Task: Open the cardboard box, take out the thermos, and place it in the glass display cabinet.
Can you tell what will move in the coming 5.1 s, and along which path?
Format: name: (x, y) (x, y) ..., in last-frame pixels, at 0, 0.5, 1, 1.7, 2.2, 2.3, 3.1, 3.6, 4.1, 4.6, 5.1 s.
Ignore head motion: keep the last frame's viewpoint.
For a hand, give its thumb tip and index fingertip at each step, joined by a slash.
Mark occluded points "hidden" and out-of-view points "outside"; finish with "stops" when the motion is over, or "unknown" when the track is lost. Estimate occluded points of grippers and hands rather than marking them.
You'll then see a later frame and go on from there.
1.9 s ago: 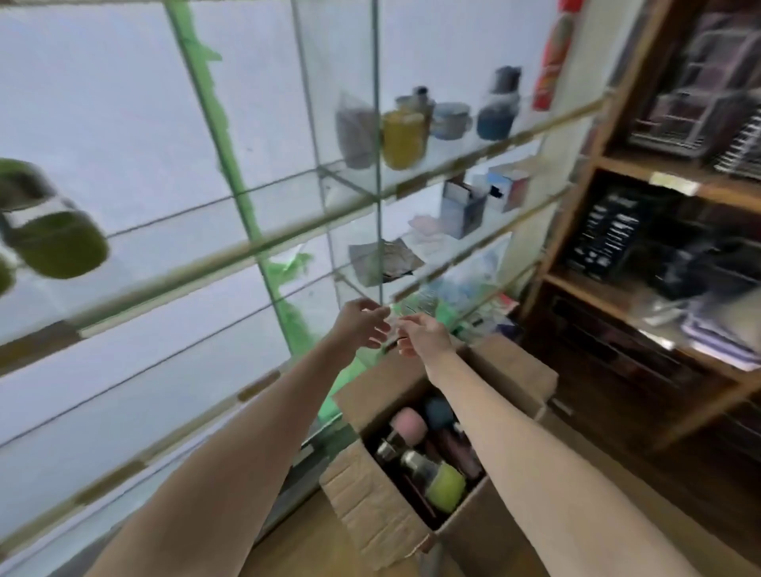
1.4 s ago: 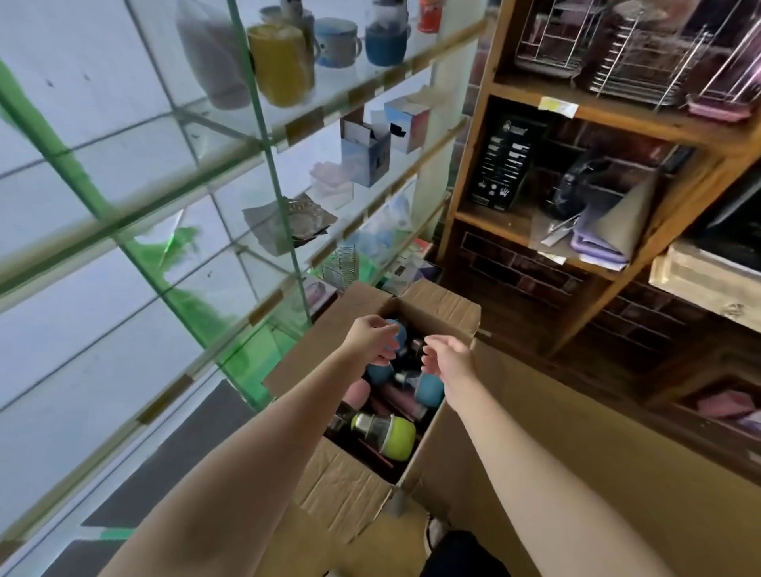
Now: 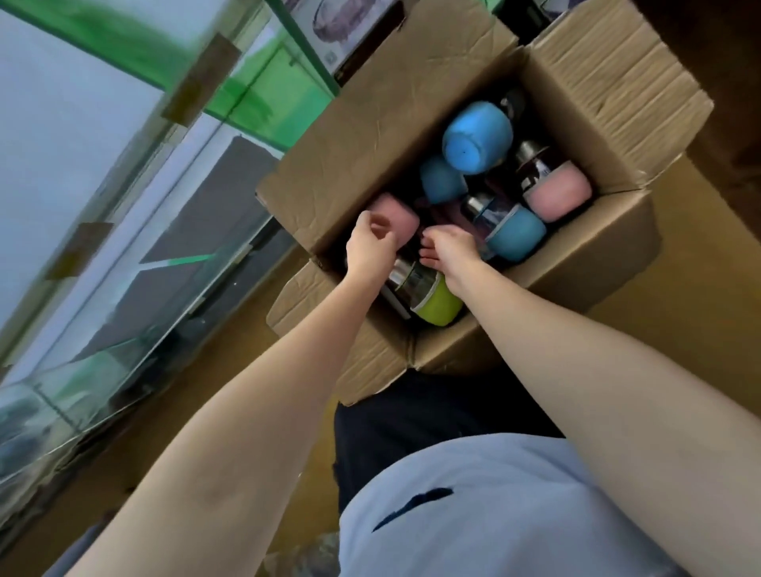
pink-sleeved glass bottle: (391, 222) (391, 222) (383, 227) (393, 223) (395, 216) (398, 213) (396, 201) (277, 258) outside outside hidden
left hand: (388, 239)/(389, 228) (380, 250)/(357, 237) (372, 268)/(351, 226) (396, 268)/(366, 236) (401, 258)/(370, 233) (410, 246)/(377, 223) (408, 217)/(348, 177) (244, 329)/(172, 249) outside unknown
right hand: (427, 236)/(423, 233) (413, 225)/(412, 229) (411, 222)/(414, 216) (406, 234)/(416, 210) (409, 233)/(418, 209) (412, 231)/(420, 207) (419, 185)/(419, 173) (292, 247)/(287, 247) outside unknown

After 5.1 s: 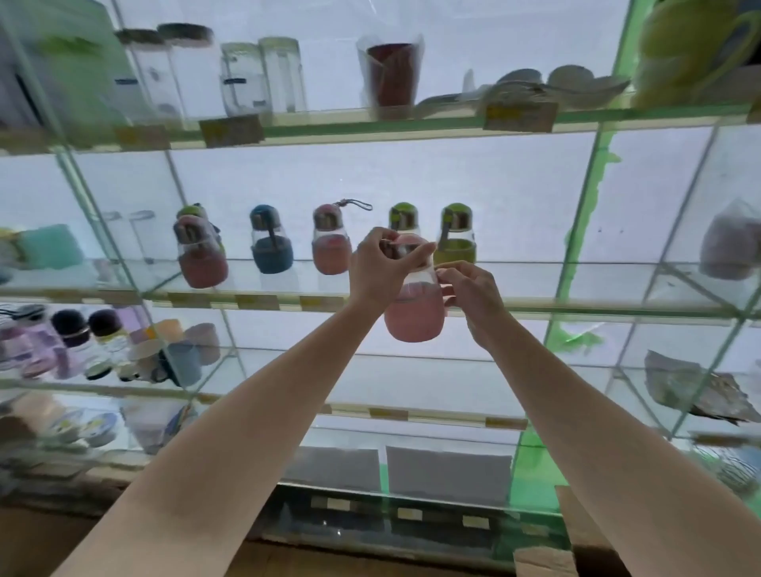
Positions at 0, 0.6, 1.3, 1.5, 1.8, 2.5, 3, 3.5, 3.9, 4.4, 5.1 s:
pink-sleeved glass bottle: (413, 295) (310, 264) (256, 259) (258, 261) (253, 260) stops
left hand: (434, 245)/(401, 241) (315, 219)/(295, 213) (254, 229)/(241, 218) (258, 231)/(242, 219) (246, 228)/(242, 209) (347, 247)/(348, 234) (527, 309)/(528, 295) (675, 416)/(670, 406) outside outside outside
right hand: (441, 276)/(433, 276) (332, 247)/(322, 245) (255, 248)/(263, 244) (263, 251)/(269, 248) (268, 253)/(276, 250) (367, 262)/(371, 260) (547, 321)/(549, 319) (705, 428)/(705, 425) outside outside outside

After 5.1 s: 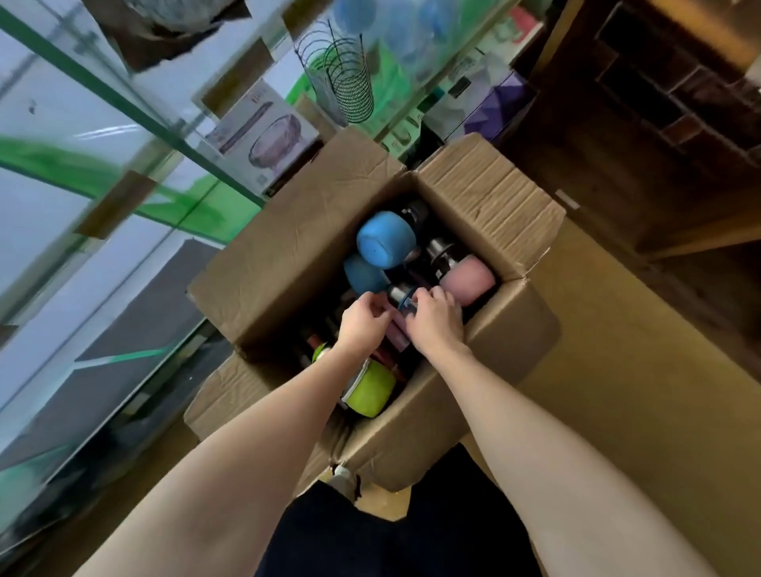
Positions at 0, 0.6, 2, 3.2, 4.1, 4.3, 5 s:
teal-blue sleeved glass bottle: (410, 301) (415, 317) (153, 448) hidden hidden hidden hidden
left hand: (389, 313)/(384, 309) (371, 305)/(367, 306) (87, 399)/(119, 384) unknown
right hand: (410, 314)/(417, 297) (395, 309)/(417, 289) (100, 420)/(121, 426) unknown

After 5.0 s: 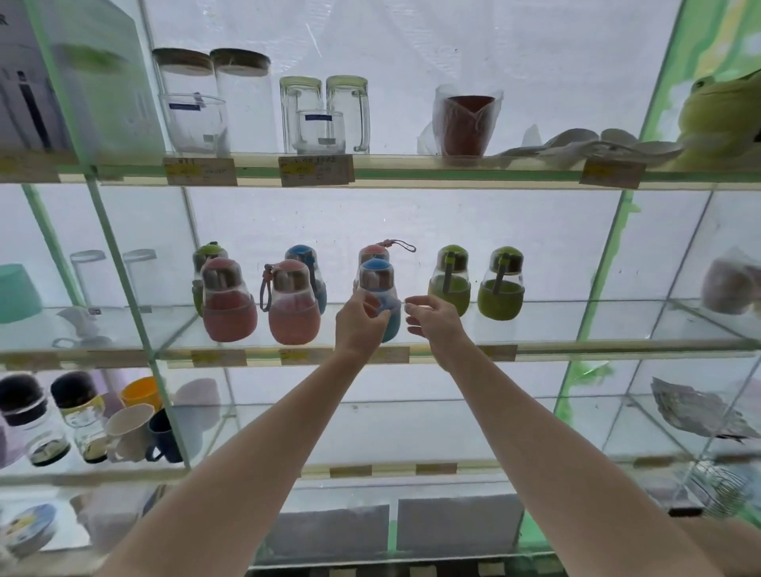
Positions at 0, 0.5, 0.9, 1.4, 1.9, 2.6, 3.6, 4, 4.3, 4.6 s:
left hand: (389, 310)/(377, 304) (538, 364)/(539, 371) (709, 458)/(711, 465) outside outside outside outside outside outside outside
right hand: (406, 304)/(406, 304) (572, 374)/(570, 371) (741, 468)/(743, 465) outside outside outside outside outside outside outside

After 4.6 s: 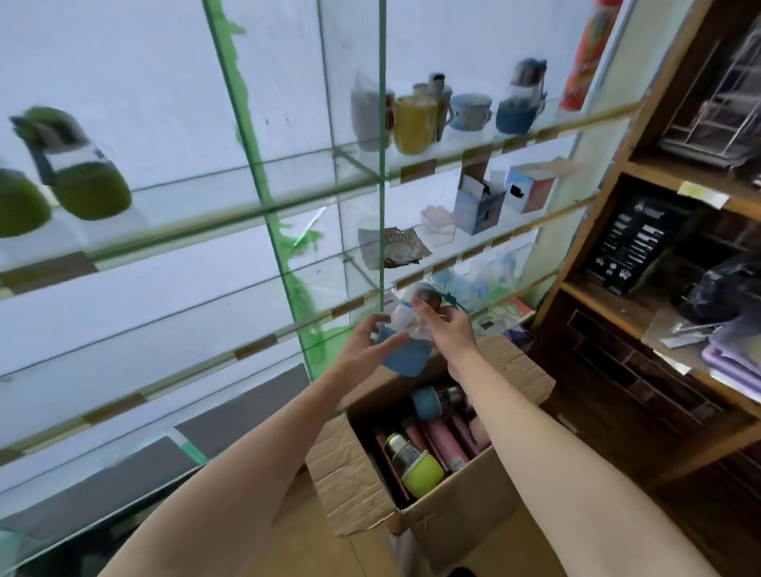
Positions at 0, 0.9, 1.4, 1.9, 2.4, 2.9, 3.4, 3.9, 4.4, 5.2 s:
bright blue sleeved glass bottle: (410, 333) (180, 248) outside outside stops
left hand: (407, 334)/(395, 323) (138, 228)/(156, 234) outside outside outside (166, 262)/(172, 269) (354, 311)/(356, 316) (416, 345)/(415, 351) (438, 366)/(437, 371) (449, 400)/(440, 385)
right hand: (413, 299)/(417, 320) (141, 209)/(175, 217) outside outside outside/(4, 210) (208, 255)/(208, 265) (375, 306)/(368, 310) (440, 359)/(436, 362) (464, 383)/(461, 385) (463, 394)/(461, 393)

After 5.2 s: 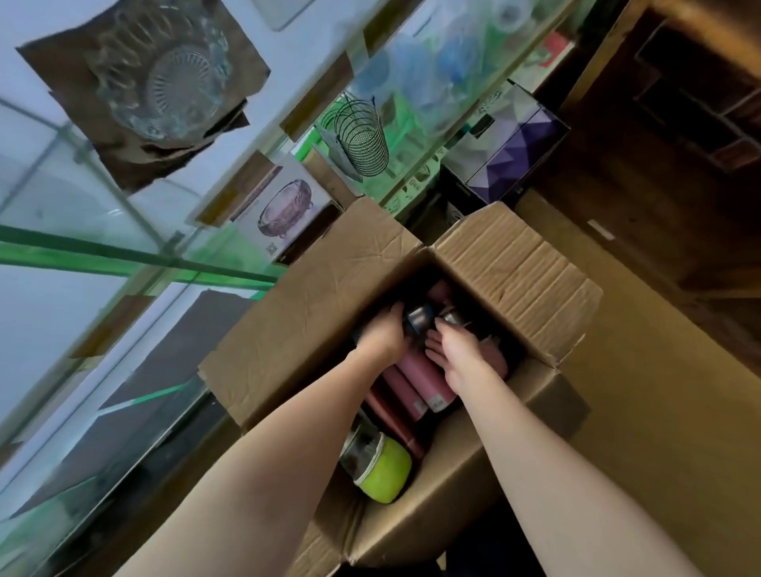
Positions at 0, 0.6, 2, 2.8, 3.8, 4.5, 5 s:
left hand: (413, 336)/(399, 303) (401, 354)/(380, 323) unknown
right hand: (434, 322)/(431, 320) (423, 336)/(419, 335) unknown

